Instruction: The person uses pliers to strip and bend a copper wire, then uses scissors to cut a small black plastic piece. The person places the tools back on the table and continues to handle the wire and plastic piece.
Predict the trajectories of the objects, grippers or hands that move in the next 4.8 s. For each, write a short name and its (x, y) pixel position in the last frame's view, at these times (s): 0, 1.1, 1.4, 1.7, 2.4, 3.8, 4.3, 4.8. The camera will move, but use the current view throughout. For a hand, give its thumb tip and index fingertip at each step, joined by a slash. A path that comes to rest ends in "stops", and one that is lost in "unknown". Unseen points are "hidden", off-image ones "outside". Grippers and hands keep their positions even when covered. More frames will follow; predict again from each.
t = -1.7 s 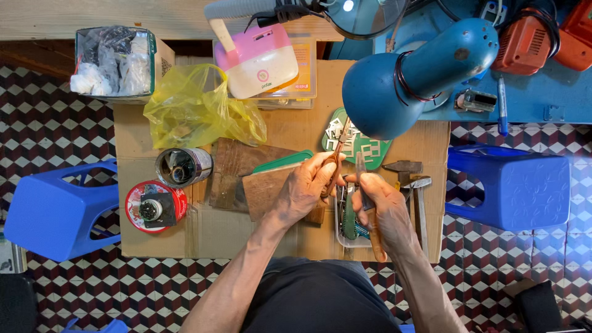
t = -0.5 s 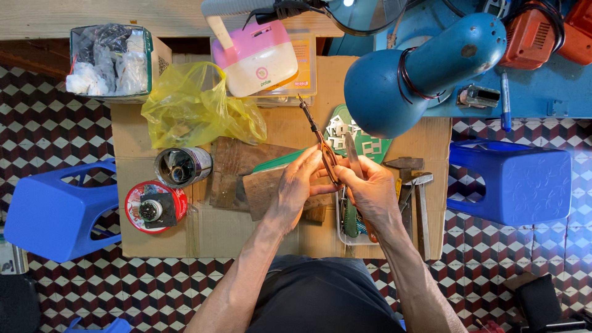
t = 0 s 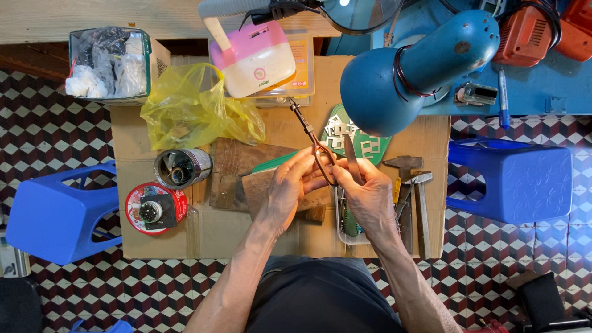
copper loop keychain clip: (314, 142) (343, 148) (346, 147) (345, 145) (344, 145) (342, 150) (338, 147) (333, 143)
left hand: (309, 155)/(327, 146) (340, 149)/(344, 142) (344, 148)/(346, 140) (343, 149)/(346, 141) (344, 151)/(347, 144) (337, 155)/(348, 148) (333, 155)/(344, 148) (327, 148)/(337, 145)
right hand: (336, 169)/(336, 167) (352, 158)/(343, 161) (351, 159)/(338, 156) (349, 156)/(338, 153) (347, 158)/(336, 153) (349, 167)/(341, 171) (348, 167)/(340, 171) (342, 171)/(346, 171)

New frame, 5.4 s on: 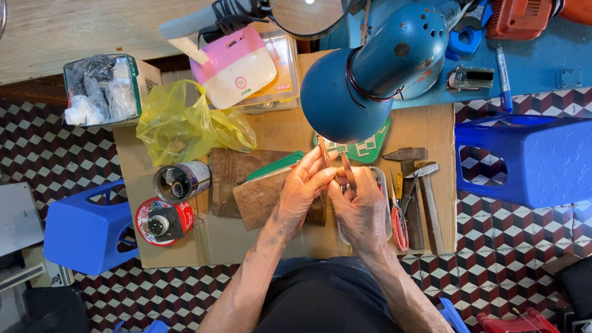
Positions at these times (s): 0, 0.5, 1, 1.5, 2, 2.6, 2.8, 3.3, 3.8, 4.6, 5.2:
copper loop keychain clip: (323, 148) (313, 142) (309, 143) (303, 145) (301, 146) (300, 150) (299, 146) (301, 147) (303, 146) (300, 154) (311, 159)
flat metal file with orange handle: (355, 192) (354, 193) (353, 193) (380, 188) (367, 193) (333, 223) (333, 224) (335, 222) (339, 222) (352, 190) (367, 171)
left hand: (329, 167)/(329, 143) (312, 160)/(323, 147) (308, 156)/(321, 149) (304, 155)/(316, 148) (302, 155)/(313, 149) (289, 150)/(311, 146) (289, 151)/(309, 145) (292, 151)/(311, 147) (294, 153)/(311, 147) (282, 151)/(314, 152) (287, 154)/(313, 162)
right hand: (331, 182)/(339, 174) (327, 184)/(331, 167) (327, 185)/(332, 168) (364, 175)/(359, 166) (363, 177)/(349, 175) (319, 188)/(312, 168) (314, 186)/(306, 171) (313, 184)/(304, 168) (314, 186)/(305, 169) (330, 176)/(328, 177) (329, 172)/(344, 175)

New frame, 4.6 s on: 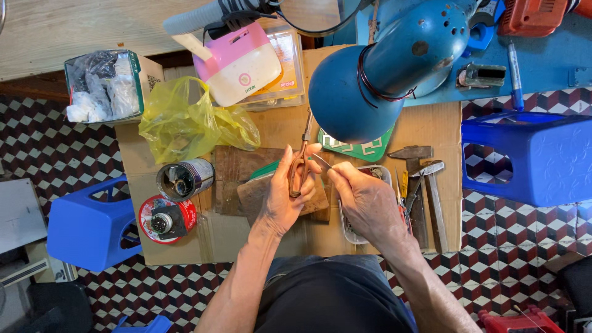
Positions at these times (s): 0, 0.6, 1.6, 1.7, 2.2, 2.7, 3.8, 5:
copper loop keychain clip: (303, 151) (314, 156) (306, 146) (305, 146) (300, 146) (300, 145) (300, 151) (293, 154)
flat metal file with orange handle: (357, 187) (372, 167) (351, 217) (350, 218) (351, 215) (350, 207) (355, 196) (353, 215)
left hand: (285, 148)/(317, 149) (291, 151)/(317, 158) (309, 175)/(312, 147) (309, 177)/(310, 148) (301, 172)/(304, 154) (291, 166)/(303, 149) (303, 163)/(310, 146) (301, 168)/(302, 149)
right hand: (334, 173)/(333, 174) (333, 168)/(349, 171) (329, 184)/(319, 171) (329, 182)/(316, 172) (333, 179)/(318, 171) (336, 178)/(326, 168) (339, 171)/(335, 175) (339, 207)/(334, 185)

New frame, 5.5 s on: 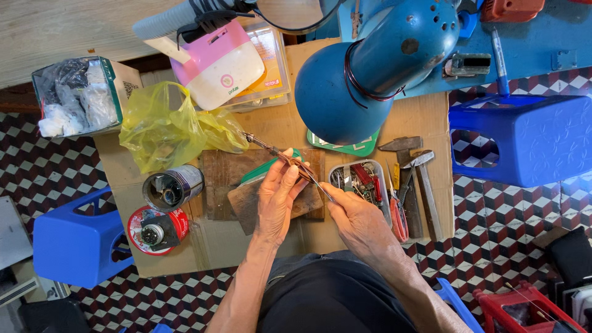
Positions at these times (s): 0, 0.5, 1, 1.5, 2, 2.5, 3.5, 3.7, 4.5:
copper loop keychain clip: (282, 156) (281, 159) (278, 162) (279, 162) (272, 163) (279, 170) (300, 161) (311, 169) (312, 185)
flat metal file with orange handle: (345, 213) (337, 210) (332, 218) (339, 219) (326, 219) (322, 211) (315, 226) (297, 244) hidden
left hand: (292, 172)/(292, 151) (297, 175)/(292, 155) (294, 175)/(290, 158) (294, 177)/(290, 160) (288, 174)/(285, 158) (288, 182)/(291, 163) (303, 199)/(314, 177) (298, 200)/(310, 179) (297, 194)/(302, 183)
right hand: (332, 203)/(324, 183) (325, 205)/(321, 185) (319, 208)/(316, 195) (320, 207)/(315, 193) (311, 213)/(316, 197) (321, 200)/(320, 182) (312, 223)/(314, 199) (343, 199)/(340, 180) (324, 190)/(321, 179)

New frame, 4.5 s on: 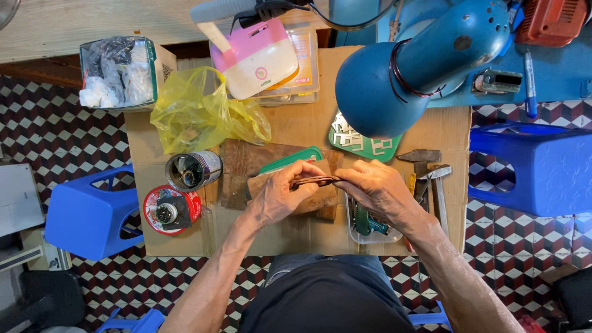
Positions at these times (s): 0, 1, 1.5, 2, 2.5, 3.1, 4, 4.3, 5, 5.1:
copper loop keychain clip: (328, 179) (334, 188) (303, 154) (289, 166) (307, 151) (311, 145) (311, 142) (315, 144) (301, 140) (293, 139)
flat metal file with orange handle: hidden (280, 206) (319, 220) (330, 243) (358, 251) (347, 239) (348, 233) (349, 237) (337, 232) (331, 236)
left hand: (313, 186)/(319, 177) (319, 191)/(319, 176) (311, 173)/(316, 167) (300, 167)/(311, 163) (297, 149)/(322, 147) (298, 143)/(325, 152) (301, 146)/(325, 155) (308, 142)/(327, 154) (285, 137)/(310, 161) (278, 136)/(300, 166)
right hand: (339, 186)/(338, 175) (342, 184)/(335, 171) (323, 214)/(317, 205) (321, 229)/(316, 235) (352, 236)/(347, 226) (332, 216)/(329, 183) (331, 211)/(320, 180) (333, 210)/(322, 180) (318, 208)/(311, 206) (316, 209)/(308, 211)

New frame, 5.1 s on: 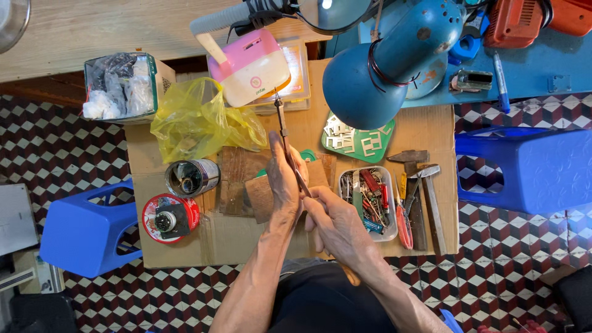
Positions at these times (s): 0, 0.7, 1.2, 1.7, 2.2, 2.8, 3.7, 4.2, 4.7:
copper loop keychain clip: (285, 139) (275, 145) (275, 145) (290, 147) (318, 147) (328, 158) (326, 169) stops
flat metal file with orange handle: (325, 227) (323, 232) (326, 231) (333, 219) (361, 213) (368, 203) (365, 210) stops
left hand: (271, 136)/(293, 165) (261, 147)/(286, 174) (265, 145)/(287, 174) (277, 145)/(307, 171) (316, 160)/(330, 154) (329, 173)/(340, 167) (328, 182)/(337, 182) (326, 181)/(329, 174) (325, 180)/(330, 176)
right hand: (309, 202)/(302, 205) (315, 233)/(321, 226) (322, 232)/(324, 207) (331, 225)/(329, 207) (351, 210)/(341, 202) (352, 191)/(351, 215) (349, 200)/(354, 222) stops

